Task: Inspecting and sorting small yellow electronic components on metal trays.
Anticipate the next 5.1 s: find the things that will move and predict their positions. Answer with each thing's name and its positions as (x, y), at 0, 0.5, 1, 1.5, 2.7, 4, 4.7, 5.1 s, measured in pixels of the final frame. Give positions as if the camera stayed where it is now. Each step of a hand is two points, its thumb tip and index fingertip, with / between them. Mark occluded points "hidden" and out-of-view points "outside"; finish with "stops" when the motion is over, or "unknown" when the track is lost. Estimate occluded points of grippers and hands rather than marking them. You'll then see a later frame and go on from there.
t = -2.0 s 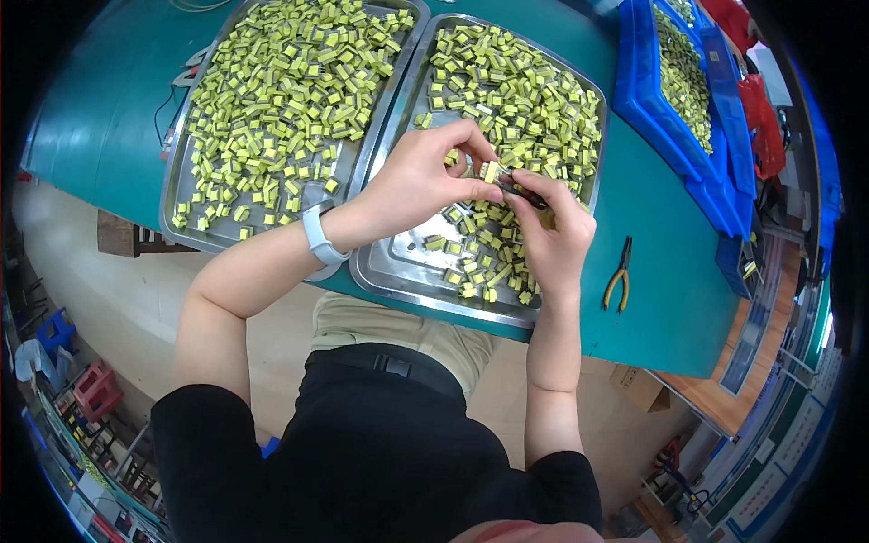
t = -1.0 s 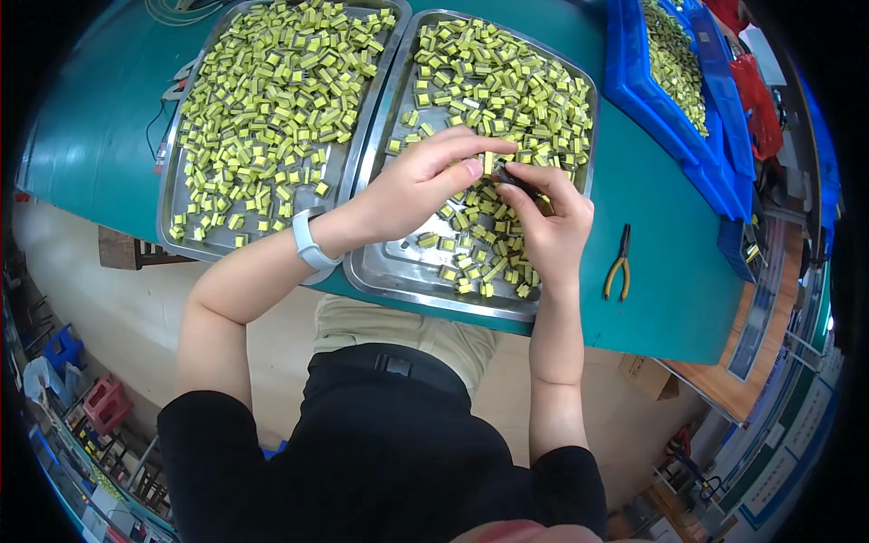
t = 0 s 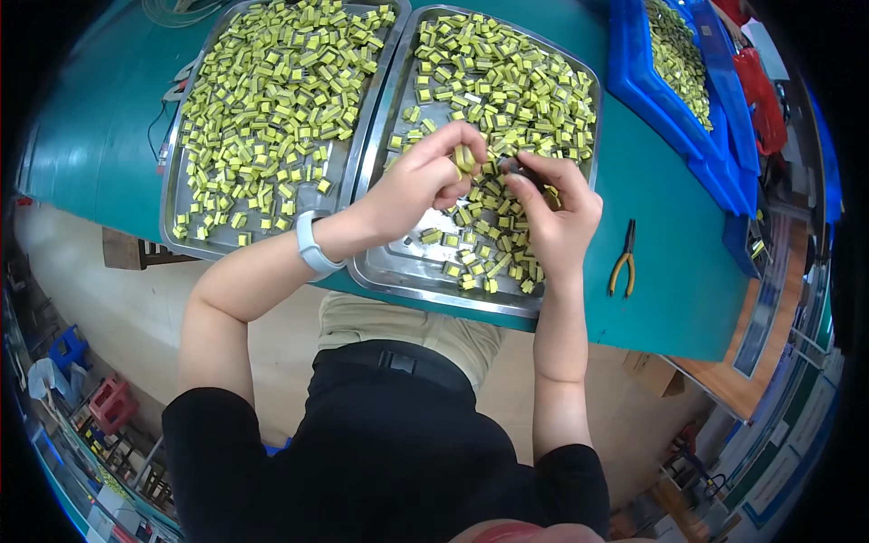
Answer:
small black hand tool: (524, 172) (538, 163) (530, 169) (519, 178) (505, 192) (536, 169) (527, 178) (523, 179)
small yellow electronic component: hidden hidden (487, 146) (493, 157) (471, 175) (492, 181) (493, 161) (493, 158)
left hand: (461, 178)/(483, 164) (434, 249)/(428, 227) (480, 146)/(493, 147) (483, 150)/(493, 148) (477, 138)/(474, 189) (482, 182)/(492, 179) (489, 174)/(496, 147) (489, 173)/(494, 143)
right hand: (514, 179)/(522, 158) (528, 171)/(538, 151) (518, 178)/(530, 156) (506, 182)/(514, 162) (495, 195)/(499, 181) (524, 177)/(534, 157) (510, 193)/(524, 155) (507, 194)/(518, 157)

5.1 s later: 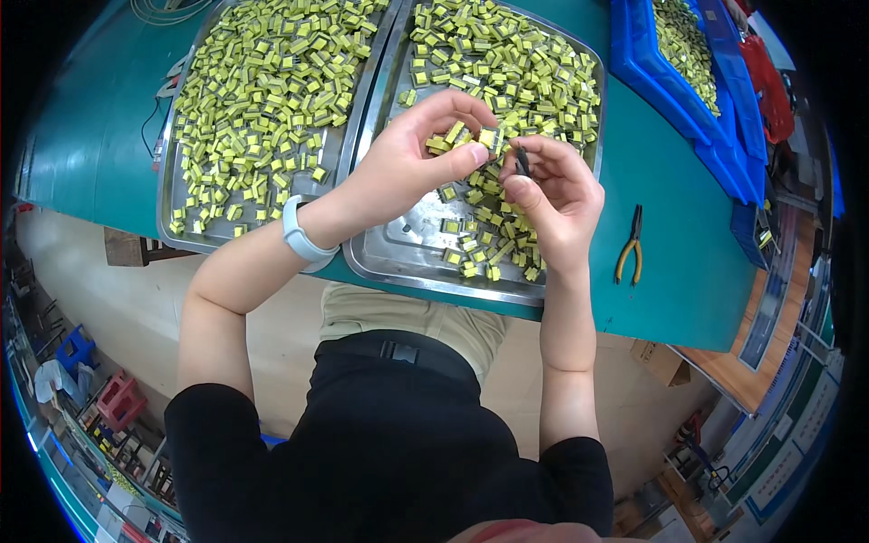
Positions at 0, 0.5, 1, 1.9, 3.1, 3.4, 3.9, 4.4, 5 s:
small black hand tool: (523, 162) (533, 150) (537, 149) (546, 161) (522, 163) stops
small yellow electronic component: (490, 140) (495, 164) (497, 166) (489, 144) (492, 141) (493, 138) (492, 141) (492, 136) (476, 148)
left hand: (486, 155)/(491, 125) (487, 182)/(491, 155) (484, 185)/(491, 160) (487, 157)/(484, 136) (482, 146)/(492, 128) (479, 143)/(491, 128) (480, 148)/(493, 132) (479, 134)/(495, 131) (471, 122)/(483, 166)
right hand: (506, 177)/(517, 138) (515, 162)/(530, 128) (518, 160)/(535, 127) (518, 170)/(538, 134) (513, 166)/(513, 142) (515, 168)/(515, 142) (512, 167)/(515, 143) (515, 167)/(519, 140) (503, 175)/(514, 141)

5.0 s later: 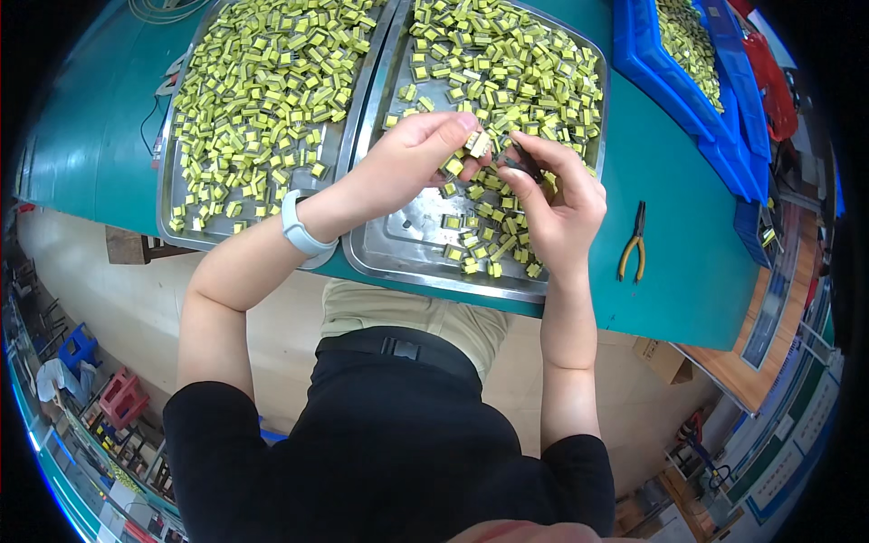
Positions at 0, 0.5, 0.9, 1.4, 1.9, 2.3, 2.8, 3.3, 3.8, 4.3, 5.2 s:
small black hand tool: (525, 160) (529, 156) (528, 156) (525, 157) (513, 162) (540, 151) (550, 137) (549, 145) stops
left hand: (472, 117)/(485, 161) (482, 138)/(488, 151) (481, 136)/(487, 150) (471, 117)/(490, 151) (473, 118)/(492, 155) (274, 58)/(262, 54) (501, 254)/(561, 203) (616, 319)/(658, 273) (677, 346)/(709, 298) (722, 441)/(757, 407) unknown
right hand: (505, 170)/(516, 136) (502, 158)/(522, 133) (502, 157)/(520, 131) (514, 160)/(513, 129) (506, 165)/(505, 137) (516, 151)/(525, 117) (523, 145)/(535, 115) (525, 149)/(539, 118) (523, 150)/(537, 118) (518, 144)/(532, 121) (528, 145)/(542, 119)

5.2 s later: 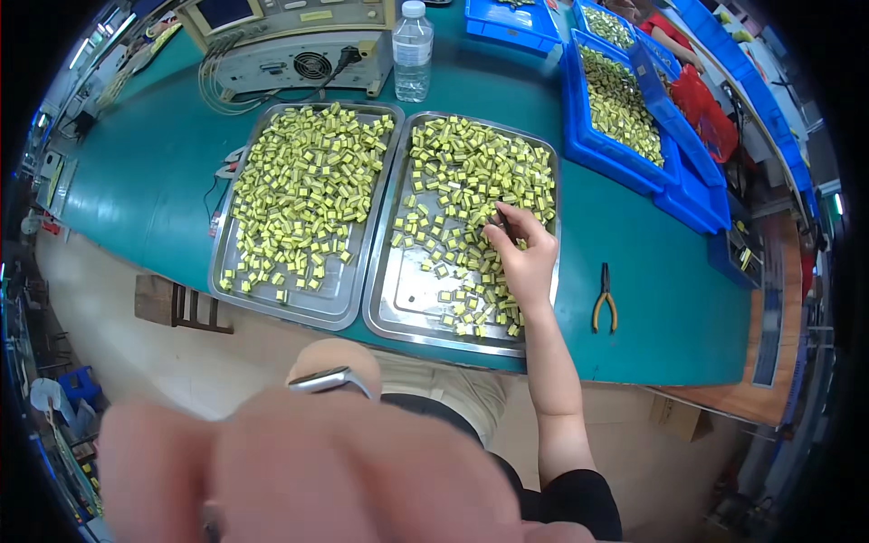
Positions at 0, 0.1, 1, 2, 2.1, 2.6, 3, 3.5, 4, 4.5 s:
small black hand tool: (506, 227) (506, 222) (503, 224) (509, 242) (506, 242) (495, 246) (501, 243) stops
left hand: outside outside (402, 197)/(416, 190) (466, 225)/(475, 205) (469, 231)/(477, 209) (467, 235)/(474, 225) (469, 232)/(475, 222) (470, 237)/(476, 226) stops
right hand: (494, 230)/(502, 209) (489, 226)/(495, 203) (486, 225)/(493, 203) (482, 237)/(487, 220) (479, 237)/(483, 223) (474, 241)/(481, 234) stops

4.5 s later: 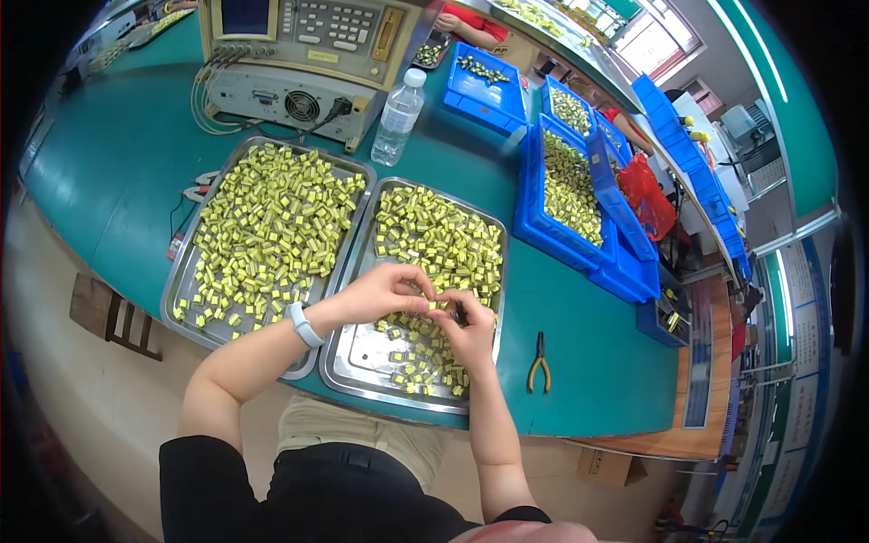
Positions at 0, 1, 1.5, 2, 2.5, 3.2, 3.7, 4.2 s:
right hand: (431, 313)/(440, 298) (430, 310)/(440, 297) (431, 313)/(438, 299) (427, 318)/(436, 304) (425, 319)/(439, 306) (427, 321)/(444, 310) (426, 324)/(442, 310) (425, 332)/(436, 313)

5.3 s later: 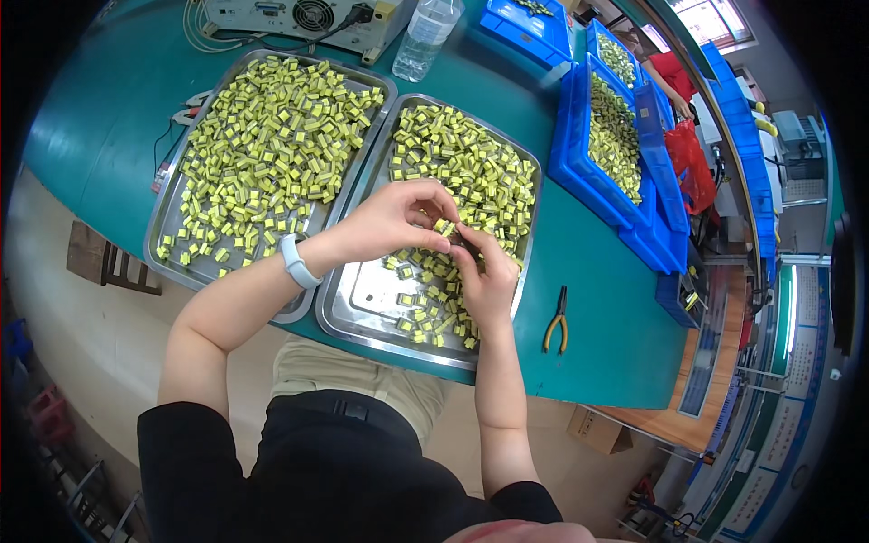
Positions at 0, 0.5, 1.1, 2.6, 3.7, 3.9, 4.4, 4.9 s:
small yellow electronic component: (447, 228) (451, 212) (448, 233) (453, 244) (451, 245) (451, 245) (451, 246) (453, 236)
left hand: (449, 248)/(454, 222) (449, 212)/(464, 208) (448, 246)/(454, 228) (451, 239)/(456, 241) (449, 241)/(454, 241) (449, 242)/(453, 242) (449, 243)/(451, 243) (449, 234)/(451, 235)
right hand: (454, 247)/(461, 228) (460, 242)/(470, 224) (459, 242)/(473, 223) (465, 242)/(476, 224) (463, 243)/(475, 225) (463, 243)/(474, 225) (464, 242)/(474, 223) (473, 242)/(482, 222)

